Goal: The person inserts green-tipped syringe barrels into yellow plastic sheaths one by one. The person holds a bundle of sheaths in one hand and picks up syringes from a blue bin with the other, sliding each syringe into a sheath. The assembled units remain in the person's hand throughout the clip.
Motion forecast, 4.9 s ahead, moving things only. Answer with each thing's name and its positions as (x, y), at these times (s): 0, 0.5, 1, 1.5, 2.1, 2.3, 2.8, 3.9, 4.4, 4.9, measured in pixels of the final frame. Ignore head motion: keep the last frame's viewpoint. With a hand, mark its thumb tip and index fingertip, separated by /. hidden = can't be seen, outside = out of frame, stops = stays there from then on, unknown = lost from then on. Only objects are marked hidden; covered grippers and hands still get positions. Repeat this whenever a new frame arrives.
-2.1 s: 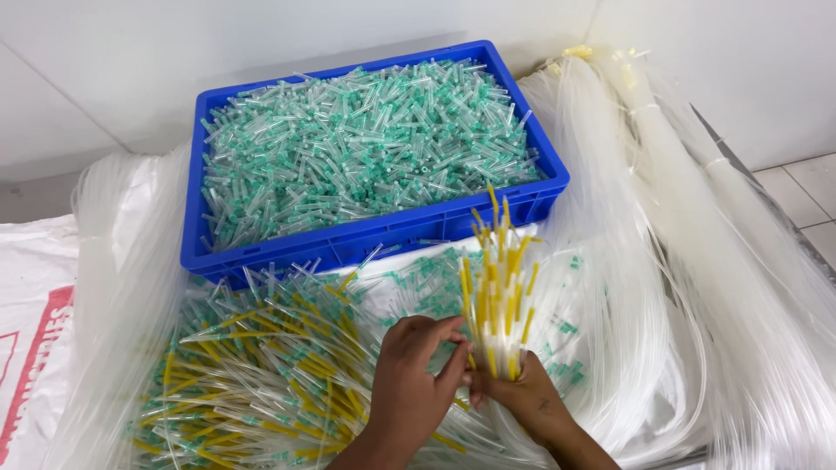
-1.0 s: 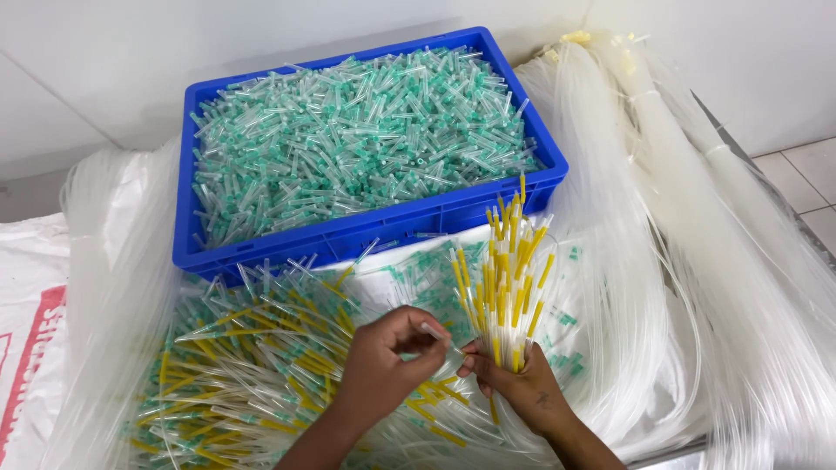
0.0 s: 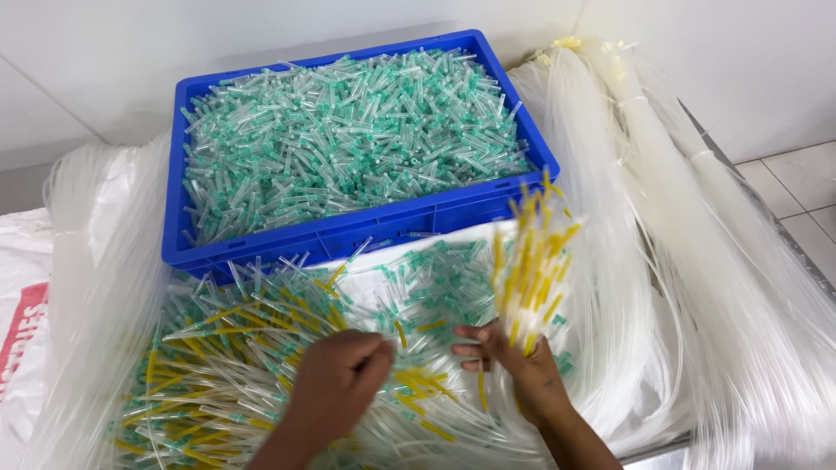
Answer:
bundle of yellow-tipped clear tubes: (528, 290) (545, 291) (506, 302) (519, 297) (515, 297) (510, 300) (525, 306) (505, 303) (516, 300) (510, 304)
left hand: (390, 354)/(371, 371) (480, 375)/(474, 343) (452, 349)/(447, 341) (408, 285)/(395, 281) (443, 350)/(447, 334) (444, 365)/(449, 349) (399, 369)/(386, 371) (448, 367)/(447, 357) (405, 304)/(404, 295) (433, 356)/(433, 343)
right hand: (488, 338)/(477, 339) (504, 325)/(493, 318) (469, 359)/(461, 346) (477, 349)/(471, 340) (476, 353)/(468, 347) (473, 357)/(468, 353) (484, 360)/(470, 358) (474, 362)/(462, 349) (476, 359)/(473, 346) (468, 361)/(460, 353)

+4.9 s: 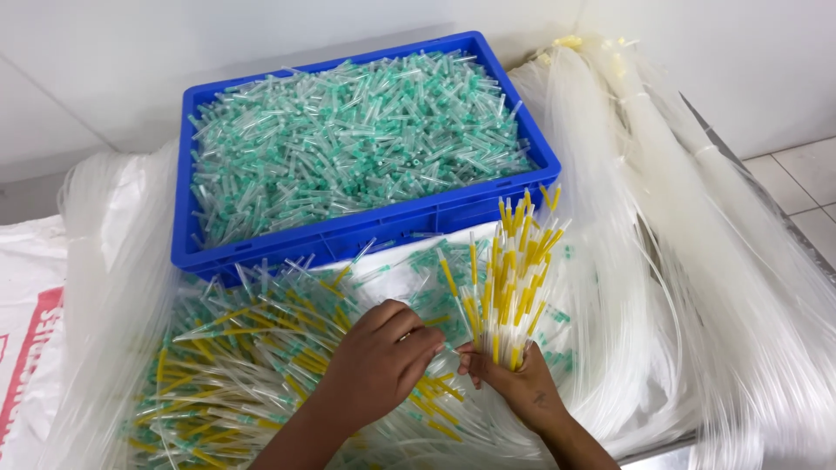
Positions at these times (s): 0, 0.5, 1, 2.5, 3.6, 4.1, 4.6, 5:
bundle of yellow-tipped clear tubes: (511, 302) (513, 308) (504, 315) (489, 301) (494, 291) (508, 294) (543, 293) (559, 289)
left hand: (434, 352)/(433, 339) (444, 365)/(422, 369) (430, 356)/(422, 348) (427, 350)/(426, 340) (440, 340)/(436, 333) (430, 350)/(433, 334) (398, 360)/(385, 362) (480, 303)/(490, 269)
right hand: (470, 359)/(462, 351) (473, 369)/(464, 359) (468, 377)/(461, 374) (460, 363)/(459, 361) (457, 354)/(454, 343) (470, 349)/(464, 342) (491, 341)/(482, 339) (515, 323)/(503, 323)

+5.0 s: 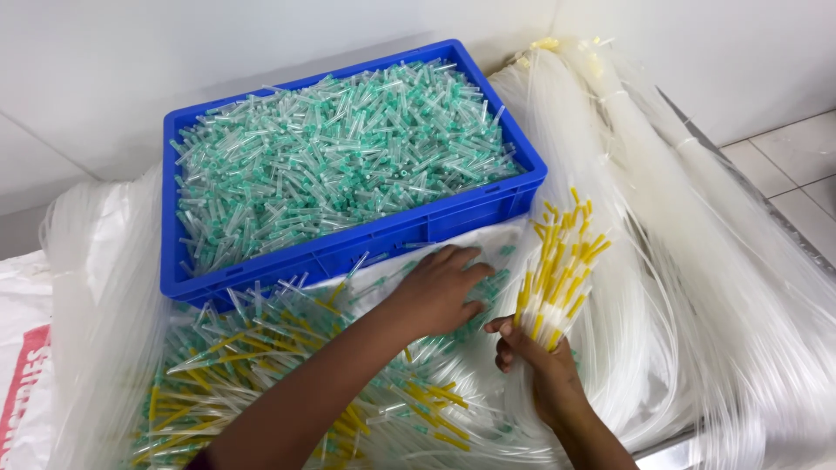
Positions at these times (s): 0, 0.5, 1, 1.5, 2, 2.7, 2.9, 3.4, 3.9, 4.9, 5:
bundle of yellow-tipped clear tubes: (551, 289) (548, 287) (544, 288) (540, 291) (530, 293) (544, 287) (526, 291) (533, 289) (524, 294) (498, 305) (501, 305)
handful of green-tipped syringe pieces: hidden hidden (400, 179) (413, 196) (452, 281) hidden hidden hidden hidden hidden hidden
left hand: (473, 308)/(481, 273) (424, 227)/(415, 198) (399, 203)/(412, 147) (421, 222)/(424, 186) (420, 279)/(447, 265) (468, 347)/(468, 305) (480, 354)/(471, 313) (420, 292)/(428, 285) (435, 337)/(447, 326) (453, 345)/(450, 315) (450, 341)/(448, 309)
right hand: (510, 326)/(499, 326) (502, 333)/(493, 335) (501, 334)/(493, 335) (496, 337)/(489, 338) (497, 342)/(483, 336) (506, 328)/(495, 326) (490, 341)/(484, 332) (493, 333)/(488, 335) (485, 343)/(478, 339) (468, 369)/(460, 364) (471, 367)/(460, 358)

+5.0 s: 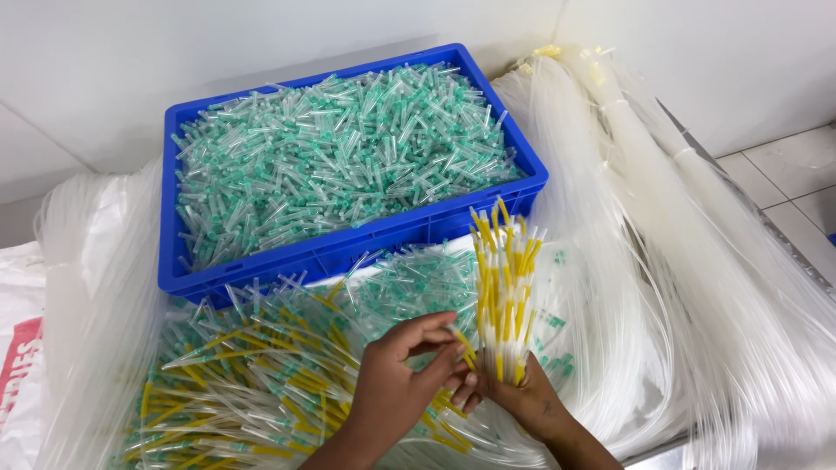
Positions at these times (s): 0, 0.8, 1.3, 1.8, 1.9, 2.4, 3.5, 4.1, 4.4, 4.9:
bundle of yellow-tipped clear tubes: (506, 315) (548, 303) (540, 303) (525, 307) (525, 308) (532, 312) (536, 316) (526, 310) (517, 308) (507, 307)
green-tipped clear syringe piece: hidden hidden hidden (450, 343) (450, 347) (452, 360) hidden hidden hidden hidden
left hand: (457, 349)/(454, 317) (420, 362)/(398, 363) (407, 326)/(415, 320) (461, 354)/(467, 339) (461, 356)/(466, 341) (448, 360)/(435, 371) (501, 361)/(492, 360) (433, 293)/(437, 283) (433, 347)/(442, 333) (439, 362)/(446, 344)
right hand: (473, 376)/(462, 367) (500, 342)/(493, 337) (495, 342)/(488, 338) (484, 353)/(477, 347) (483, 356)/(476, 348) (479, 366)/(475, 361) (490, 373)/(483, 362) (481, 363)/(477, 354) (481, 358)/(473, 354) (472, 363)/(467, 357)

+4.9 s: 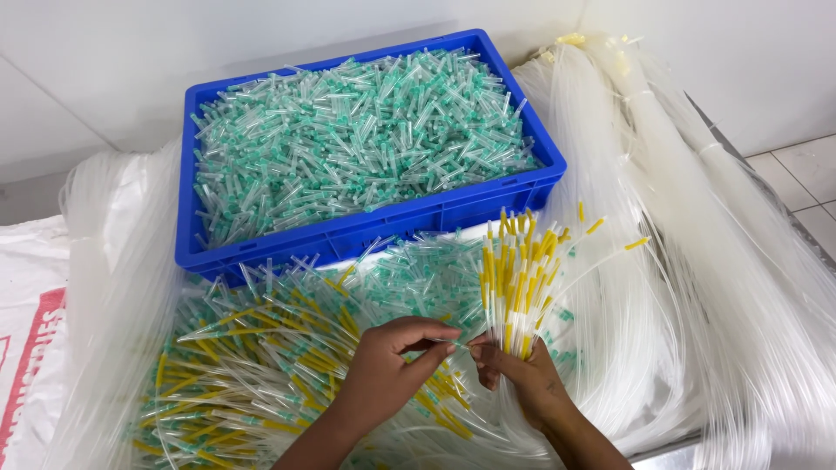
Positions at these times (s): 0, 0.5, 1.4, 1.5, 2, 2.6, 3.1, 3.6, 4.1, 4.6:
bundle of yellow-tipped clear tubes: (517, 296) (517, 298) (526, 298) (530, 297) (523, 301) (526, 300) (528, 306) (510, 311) (540, 298) (531, 297)
green-tipped clear syringe piece: hidden hidden hidden hidden (442, 311) (445, 333) (465, 350) hidden hidden hidden
left hand: (447, 348)/(454, 330) (453, 360)/(456, 342) (457, 357)/(451, 341) (482, 361)/(473, 350) (439, 315)/(431, 319) (449, 339)/(451, 328) (456, 353)/(453, 345) (443, 342)/(435, 332) (485, 384)/(471, 387) (413, 284)/(424, 275)
right hand: (480, 352)/(475, 345) (486, 355)/(479, 355) (493, 338)/(479, 338) (496, 337)/(479, 334) (479, 360)/(476, 348) (488, 351)/(478, 345) (488, 359)/(483, 353) (477, 366)/(467, 361) (505, 338)/(492, 333) (495, 345)/(483, 340)

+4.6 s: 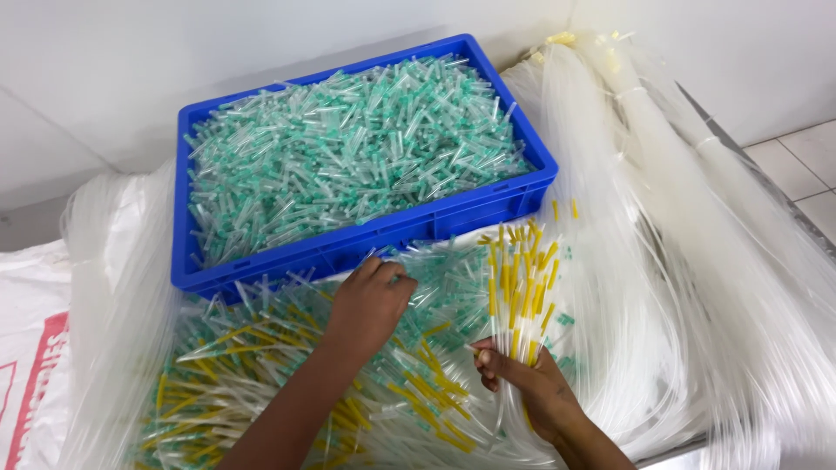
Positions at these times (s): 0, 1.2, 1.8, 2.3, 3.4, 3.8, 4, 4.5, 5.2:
bundle of yellow-tipped clear tubes: (520, 302) (516, 307) (497, 318) (525, 298) (525, 297) (521, 301) (527, 302) (485, 323) (533, 300)
green-tipped clear syringe piece: hidden hidden hidden hidden (450, 340) (460, 358) (456, 368) hidden hidden
left hand: (402, 294)/(412, 285) (444, 373)/(438, 368) (451, 342)/(439, 341) (483, 375)/(470, 372) (436, 341)/(435, 332) (452, 374)/(449, 360) (449, 372)/(439, 385) (423, 355)/(414, 343) (480, 385)/(460, 378)
right hand: (485, 353)/(475, 348) (477, 369)/(473, 362) (470, 376)/(463, 378) (490, 354)/(480, 345) (487, 350)/(483, 348) (483, 363)/(481, 356) (482, 368)/(481, 359) (459, 381)/(450, 375) (487, 350)/(475, 340)

